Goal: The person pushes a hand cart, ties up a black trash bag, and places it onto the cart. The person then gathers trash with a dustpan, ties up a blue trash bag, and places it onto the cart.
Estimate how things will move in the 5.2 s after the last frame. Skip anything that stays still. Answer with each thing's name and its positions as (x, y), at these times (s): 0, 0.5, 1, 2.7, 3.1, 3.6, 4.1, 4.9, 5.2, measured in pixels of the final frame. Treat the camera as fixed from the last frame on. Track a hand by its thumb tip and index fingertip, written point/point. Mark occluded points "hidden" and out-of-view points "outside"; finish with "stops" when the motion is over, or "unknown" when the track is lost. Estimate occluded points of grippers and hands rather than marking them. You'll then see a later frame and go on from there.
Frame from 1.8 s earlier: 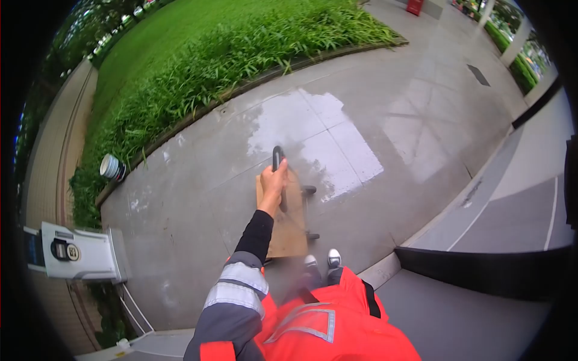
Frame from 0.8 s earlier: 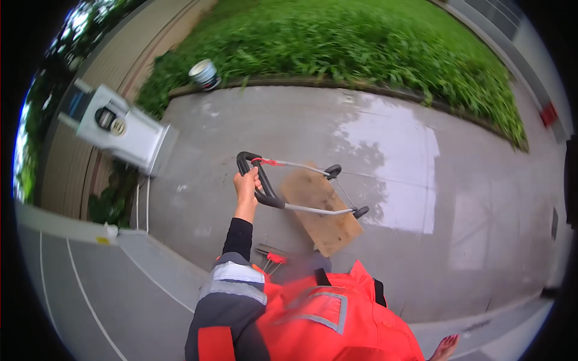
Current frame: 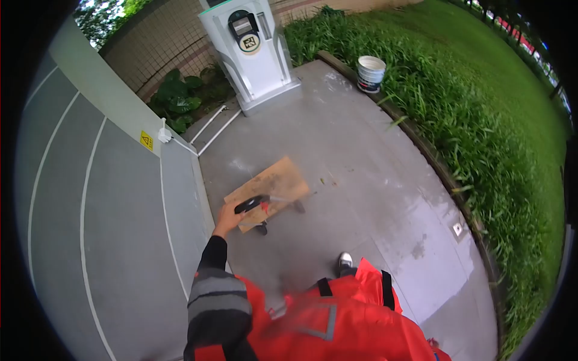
hand cart with wooden platform and black handle: (266, 196) (255, 184) (253, 188) stops
black trash bag: hidden hidden hidden (157, 160) (157, 160) (157, 160) (156, 162) (144, 140) (138, 127)
left hand: (243, 213)/(242, 205) (210, 150)/(206, 145) (201, 120)/(195, 122) (138, 52)/(132, 51) (150, 103)/(152, 104) (136, 145)/(141, 148) (142, 164)/(148, 164) (129, 130)/(129, 128) (123, 115)/(124, 113)
right hand: (435, 335)/(434, 337) (385, 124)/(384, 127) (328, 61)/(329, 61) (151, 46)/(148, 46) (151, 79)/(151, 82) (138, 113)/(139, 115) (138, 144)/(132, 146) (126, 127)/(127, 127) (122, 113)/(122, 114)

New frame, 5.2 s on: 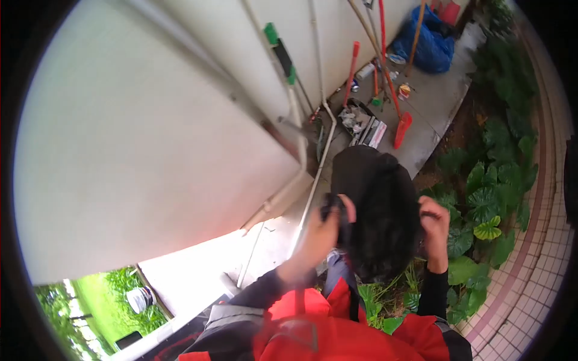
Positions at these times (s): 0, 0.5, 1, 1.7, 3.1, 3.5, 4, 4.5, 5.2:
black trash bag: (375, 209) (294, 252) (244, 285) (171, 249) (117, 173) (119, 173) (124, 174) (136, 176) (128, 175)
left hand: (338, 205)/(347, 216) (252, 341)/(244, 315) (169, 298)/(178, 295) (120, 253)/(124, 255) (96, 174)/(98, 169) (93, 172)/(96, 170) (90, 178)/(91, 177) (91, 179)/(91, 178) (98, 181)/(99, 180)
right hand: (417, 221)/(423, 220) (265, 312)/(268, 306) (152, 307)/(160, 307) (95, 231)/(94, 229) (86, 173)/(88, 171) (91, 167)/(93, 167) (101, 172)/(101, 174) (129, 164)/(130, 163) (102, 163)/(104, 159)

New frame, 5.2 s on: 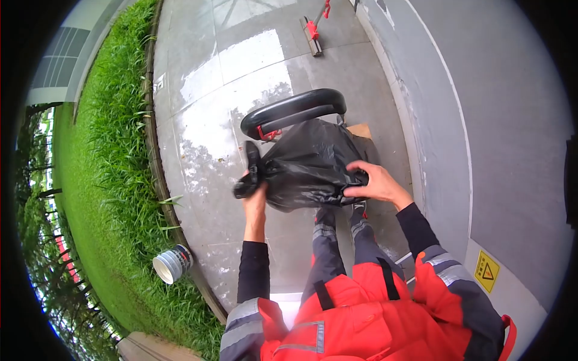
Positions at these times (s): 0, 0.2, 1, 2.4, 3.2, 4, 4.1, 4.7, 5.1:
black trash bag: (313, 164) (315, 163) (310, 160) (310, 152) (310, 155) (317, 151) (318, 153) (315, 155) (320, 158)
left hand: (267, 181)/(254, 169) (251, 186)/(247, 179) (306, 178)/(305, 162) (334, 185)/(320, 149) (322, 167)/(310, 172) (320, 169)/(319, 158) (317, 174)/(314, 154) (298, 165)/(309, 171) (318, 195)/(313, 161)
right hand: (355, 182)/(357, 166) (374, 166)/(376, 164) (338, 181)/(342, 168) (324, 175)/(325, 169) (338, 160)/(337, 156) (321, 181)/(335, 150) (323, 178)/(337, 150) (324, 198)/(320, 168) (333, 182)/(331, 177)

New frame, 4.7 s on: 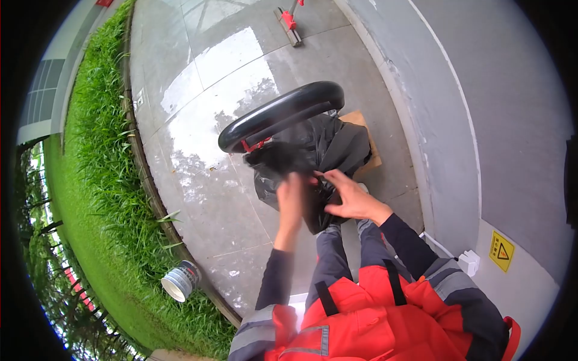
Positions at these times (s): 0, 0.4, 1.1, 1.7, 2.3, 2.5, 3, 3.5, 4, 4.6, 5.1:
black trash bag: (312, 160) (317, 158) (319, 156) (322, 160) (308, 176) (312, 184) (324, 195) (319, 204) (332, 205) (341, 220) (323, 217)
left hand: (294, 174)/(308, 178) (322, 205)/(310, 169) (323, 182)/(328, 167) (284, 187)/(285, 179) (237, 241)/(234, 230) (244, 249)/(249, 240) (276, 276)/(257, 270) (226, 259)/(228, 247) (239, 247)/(240, 248) (340, 206)/(322, 188) (299, 198)/(297, 193)
right hand: (329, 208)/(320, 174) (334, 183)/(332, 177) (351, 195)/(358, 150) (390, 144)/(382, 123) (349, 212)/(348, 177) (360, 211)/(351, 188) (372, 210)/(368, 190) (402, 140)/(397, 124) (421, 113)/(415, 108) (337, 197)/(332, 190) (332, 210)/(325, 211)

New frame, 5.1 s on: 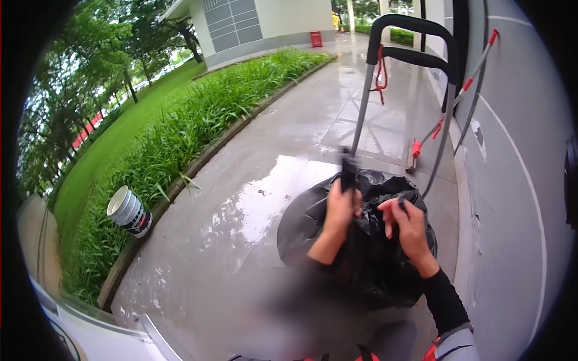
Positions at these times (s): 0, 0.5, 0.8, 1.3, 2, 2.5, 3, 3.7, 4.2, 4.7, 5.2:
black trash bag: (359, 237) (353, 240) (357, 240) (386, 245) (385, 240) (387, 237) (388, 235) (370, 235) (377, 197) (368, 176) (384, 169)
left hand: (354, 187)/(356, 183) (402, 222)/(398, 219) (389, 197)/(387, 209) (391, 209)/(398, 192) (371, 212)/(382, 211) (371, 210)/(381, 204) (374, 213)/(381, 211) (339, 212)/(329, 212) (362, 167)/(362, 169) (381, 193)/(380, 170) (381, 172)/(387, 169)
right hand: (394, 206)/(381, 208) (379, 212)/(365, 211) (412, 197)/(409, 189) (406, 225)/(407, 216) (387, 204)/(376, 209) (395, 188)/(382, 189) (390, 190)/(379, 191) (429, 211)/(428, 212) (424, 183)/(422, 181) (382, 176)/(380, 171) (403, 164)/(402, 167)

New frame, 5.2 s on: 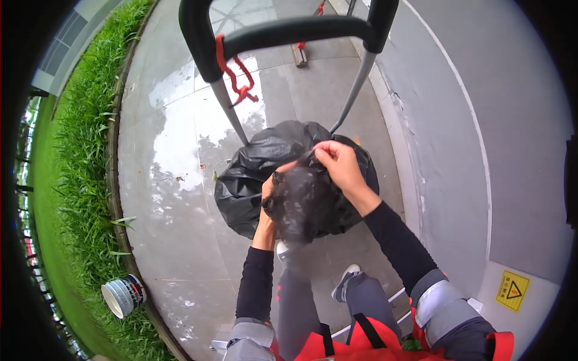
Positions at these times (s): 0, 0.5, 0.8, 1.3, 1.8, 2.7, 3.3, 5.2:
black trash bag: (296, 180) (297, 165) (300, 158) (325, 168) (363, 204) hidden hidden hidden
left hand: (293, 177)/(296, 162) (292, 179)/(299, 168) (287, 188)/(296, 179) (288, 180)/(291, 176) (212, 246)/(211, 241) (444, 360)/(437, 359) outside/(450, 358) (533, 256)/(532, 250)
right hand: (313, 157)/(312, 156) (309, 185)/(310, 182) (310, 161)/(305, 156) (296, 163)/(299, 157) (380, 254)/(381, 244) outside outside (511, 314)/(510, 315)

